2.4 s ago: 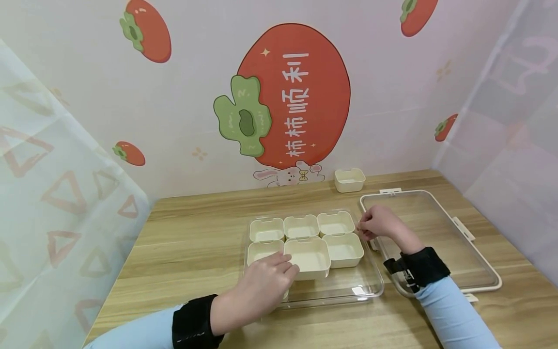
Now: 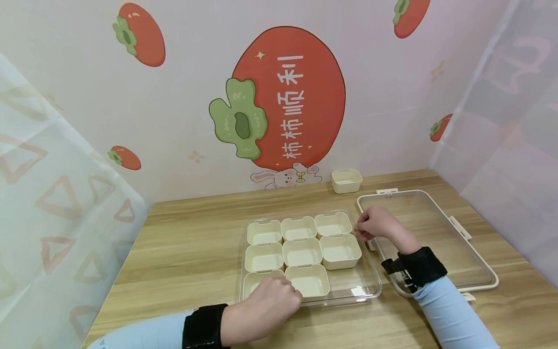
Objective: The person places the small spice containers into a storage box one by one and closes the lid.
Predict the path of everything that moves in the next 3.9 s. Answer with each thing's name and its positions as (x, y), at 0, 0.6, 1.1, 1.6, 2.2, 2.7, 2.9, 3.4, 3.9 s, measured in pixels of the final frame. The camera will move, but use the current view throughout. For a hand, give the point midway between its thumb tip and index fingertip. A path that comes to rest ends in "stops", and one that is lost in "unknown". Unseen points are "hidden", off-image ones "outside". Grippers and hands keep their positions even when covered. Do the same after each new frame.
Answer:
left hand: (279, 302) (281, 306) (283, 305) (292, 293) (321, 242) (332, 208) (335, 198) (339, 186) (336, 182)

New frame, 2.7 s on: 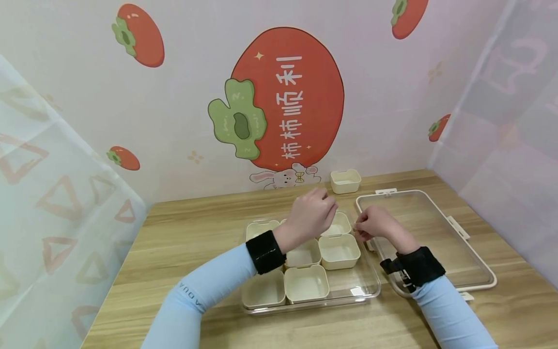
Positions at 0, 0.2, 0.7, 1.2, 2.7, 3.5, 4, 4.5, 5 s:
left hand: (330, 208) (333, 198) (338, 186) (334, 182) (338, 184) (338, 183) (340, 180) (338, 180) (332, 183)

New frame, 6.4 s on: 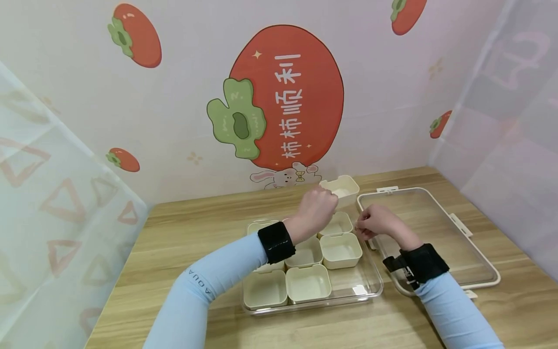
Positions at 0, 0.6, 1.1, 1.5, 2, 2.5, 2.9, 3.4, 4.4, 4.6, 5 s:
small cream spice container: (341, 191) (346, 205) (345, 218) (345, 228) (348, 242) (351, 255) (352, 264) (354, 271) (353, 277) stops
left hand: (327, 206) (326, 219) (323, 233) (323, 244) (323, 258) (326, 274) (328, 283) (329, 291) (331, 299) stops

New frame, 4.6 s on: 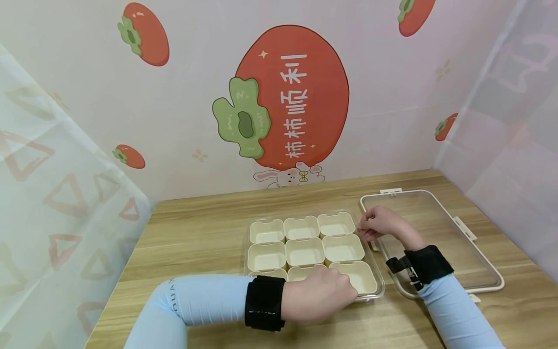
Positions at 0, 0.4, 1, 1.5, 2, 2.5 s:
left hand: (332, 299) (334, 300) (334, 303) (329, 302) (314, 279) (281, 255)
right hand: (355, 229) (356, 229) (356, 229) (356, 230) (367, 222) (391, 213)

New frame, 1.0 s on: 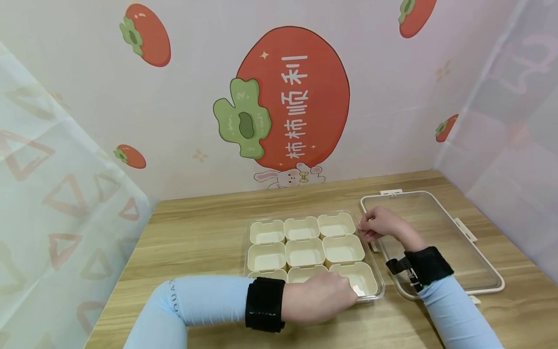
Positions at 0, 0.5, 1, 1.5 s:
left hand: (334, 303) (329, 302) (314, 279) (282, 255)
right hand: (356, 230) (356, 230) (367, 223) (391, 214)

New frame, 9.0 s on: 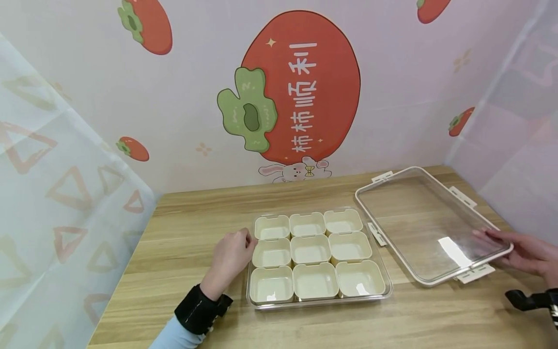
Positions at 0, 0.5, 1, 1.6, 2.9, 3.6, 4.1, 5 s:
clear lid with cream rim and latches: (430, 225) (430, 222) (432, 220) (433, 213) (412, 213) (393, 218) (381, 222) (366, 232)
right hand: (487, 233) (488, 225) (491, 216) (491, 209) (465, 200) (442, 196) (427, 194) (407, 196)

